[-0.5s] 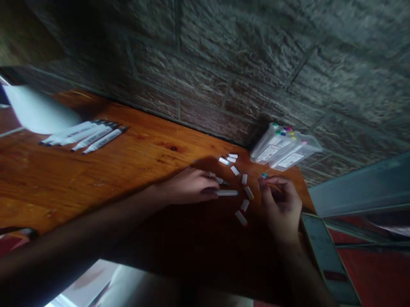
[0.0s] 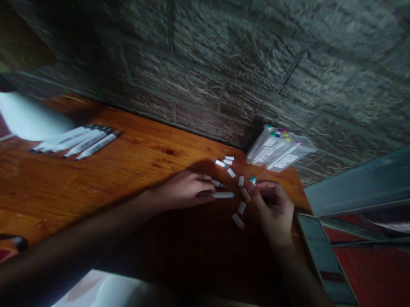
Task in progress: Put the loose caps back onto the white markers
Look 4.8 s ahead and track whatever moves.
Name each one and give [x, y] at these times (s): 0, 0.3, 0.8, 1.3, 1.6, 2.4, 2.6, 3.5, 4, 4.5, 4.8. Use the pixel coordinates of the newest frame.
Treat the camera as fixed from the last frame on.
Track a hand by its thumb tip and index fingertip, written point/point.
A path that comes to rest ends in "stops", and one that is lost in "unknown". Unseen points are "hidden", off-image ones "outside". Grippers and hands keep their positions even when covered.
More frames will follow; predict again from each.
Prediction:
white marker cap with teal end: [252, 183] [260, 182] [250, 186] [246, 186] [245, 187] [243, 188] [241, 188] [235, 195] stops
right hand: [252, 192]/[256, 191] [259, 188]/[265, 188] [247, 190]/[252, 188] [245, 191]/[249, 190] [244, 191]/[248, 191] [242, 193]/[246, 193] [241, 194]/[245, 195] [235, 200]/[238, 201] stops

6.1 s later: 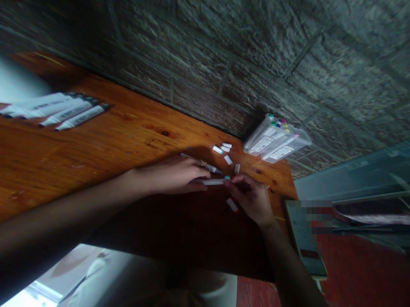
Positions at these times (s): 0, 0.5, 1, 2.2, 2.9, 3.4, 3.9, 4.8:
white marker cap with teal end: [227, 179] [228, 182] [226, 179] [225, 181] [224, 183] [224, 184] [222, 185] [221, 187]

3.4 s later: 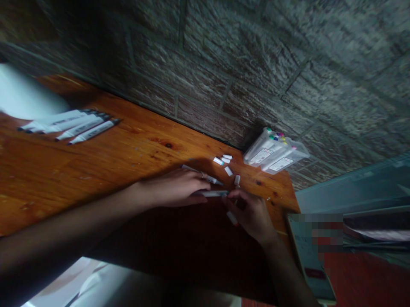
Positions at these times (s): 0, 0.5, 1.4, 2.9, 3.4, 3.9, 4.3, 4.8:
white marker cap with teal end: [224, 195] [223, 197] [222, 199] [228, 191] [233, 188] [240, 176] [246, 170] [228, 198]
left hand: [207, 199]/[214, 194] [206, 200]/[215, 192] [206, 200]/[214, 193] [206, 198]/[207, 194] [207, 193]/[208, 192] [208, 194]/[206, 192] [207, 195]/[205, 194] [211, 197]/[211, 196]
right hand: [225, 200]/[227, 203] [225, 201]/[225, 203] [225, 202]/[226, 204] [232, 193]/[232, 194] [236, 191]/[237, 191] [243, 179]/[244, 179] [253, 166]/[246, 170] [231, 186]/[233, 204]

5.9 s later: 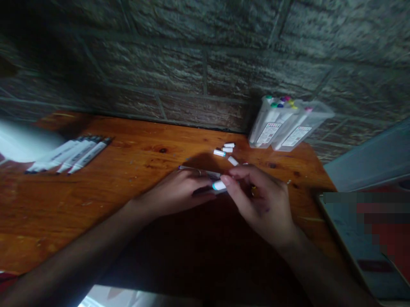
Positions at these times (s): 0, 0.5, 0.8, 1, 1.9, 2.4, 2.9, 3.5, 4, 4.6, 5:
white marker cap with teal end: [218, 185] [227, 178] [225, 176] [231, 174] [251, 152] [247, 158] [256, 153] [256, 141] [248, 154] [249, 147] [244, 150]
white marker with teal caps: [211, 194] [216, 189] [214, 187] [217, 190] [210, 194] [203, 198] stops
uncapped white dual-tip marker: [90, 156] [90, 156] [90, 156] [90, 156] [90, 156] [90, 156] [89, 152] [211, 172] [217, 184] [215, 190] [211, 184]
left hand: [214, 193]/[222, 186] [214, 197]/[216, 192] [214, 195]/[220, 190] [213, 195]/[216, 190] [214, 191]/[217, 193] [209, 186]/[202, 183] [110, 149]/[104, 141] [216, 171]/[219, 164] [216, 191]/[224, 179] [219, 200]/[225, 186] [216, 189]/[229, 176]
right hand: [229, 180]/[230, 177] [234, 174]/[235, 176] [234, 173]/[234, 175] [239, 169]/[239, 169] [263, 146]/[259, 148] [258, 153]/[258, 152] [266, 147]/[262, 146] [268, 139]/[261, 141] [260, 149]/[257, 147] [264, 147]/[261, 137] [252, 156]/[253, 147]

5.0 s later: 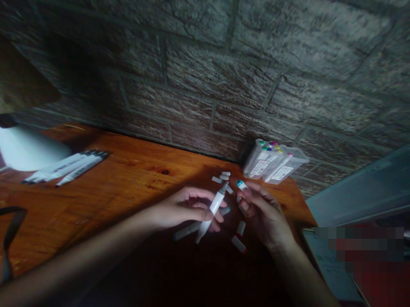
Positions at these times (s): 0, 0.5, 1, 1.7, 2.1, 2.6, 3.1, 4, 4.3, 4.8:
white marker cap with teal end: [242, 185] [231, 189] [225, 227] [226, 228] [226, 232] [224, 205] [225, 205] [224, 207] [228, 216] [223, 205]
uncapped white dual-tip marker: [212, 212] [212, 198] [211, 190] [231, 206] [257, 193] [273, 196] [273, 217] [272, 217] [279, 195] [274, 184]
left hand: [216, 217]/[227, 205] [218, 197]/[223, 192] [217, 190]/[219, 187] [225, 201]/[217, 211] [229, 241]/[229, 232] [226, 211]/[227, 211] [221, 212]/[230, 206] [220, 213]/[232, 203] [223, 218]/[233, 213] [222, 211]/[226, 205]
right hand: [247, 190]/[248, 182] [238, 194]/[236, 191] [227, 235]/[218, 228] [246, 191]/[245, 188] [264, 180]/[261, 172] [252, 193]/[248, 179] [240, 209]/[241, 204] [238, 210]/[240, 206] [255, 192]/[254, 189] [252, 187]/[250, 193]

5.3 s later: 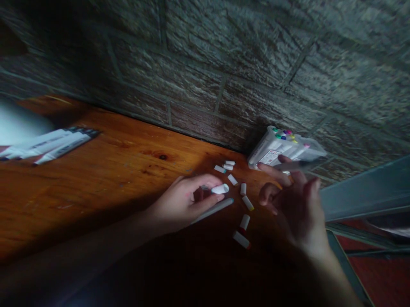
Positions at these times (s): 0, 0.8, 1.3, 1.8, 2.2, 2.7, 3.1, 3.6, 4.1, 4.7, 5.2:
white marker cap with teal end: [220, 188] [221, 194] [225, 199] [226, 202] [226, 201] [225, 202] [226, 202] [225, 201] [224, 205] [224, 205] [227, 216]
uncapped white dual-tip marker: [291, 166] [275, 206] [304, 206] [301, 186] [292, 211] [296, 201] [296, 204] [285, 222] [293, 202] [293, 207] [290, 200]
left hand: [223, 198]/[225, 190] [224, 204]/[229, 198] [228, 207]/[233, 201] [230, 211]/[231, 214] [226, 210]/[231, 205] [226, 211]/[229, 204] [225, 210]/[229, 203] [226, 212]/[230, 207] [226, 217]/[227, 210] [226, 214]/[227, 208] [227, 219]/[229, 213]
right hand: [302, 180]/[276, 163] [248, 199]/[245, 191] [268, 197]/[262, 202] [273, 182]/[268, 183] [255, 207]/[252, 205] [267, 189]/[267, 186] [264, 193]/[264, 187] [257, 199]/[256, 193] [259, 193]/[260, 194] [255, 197]/[262, 201] [260, 187]/[267, 195]

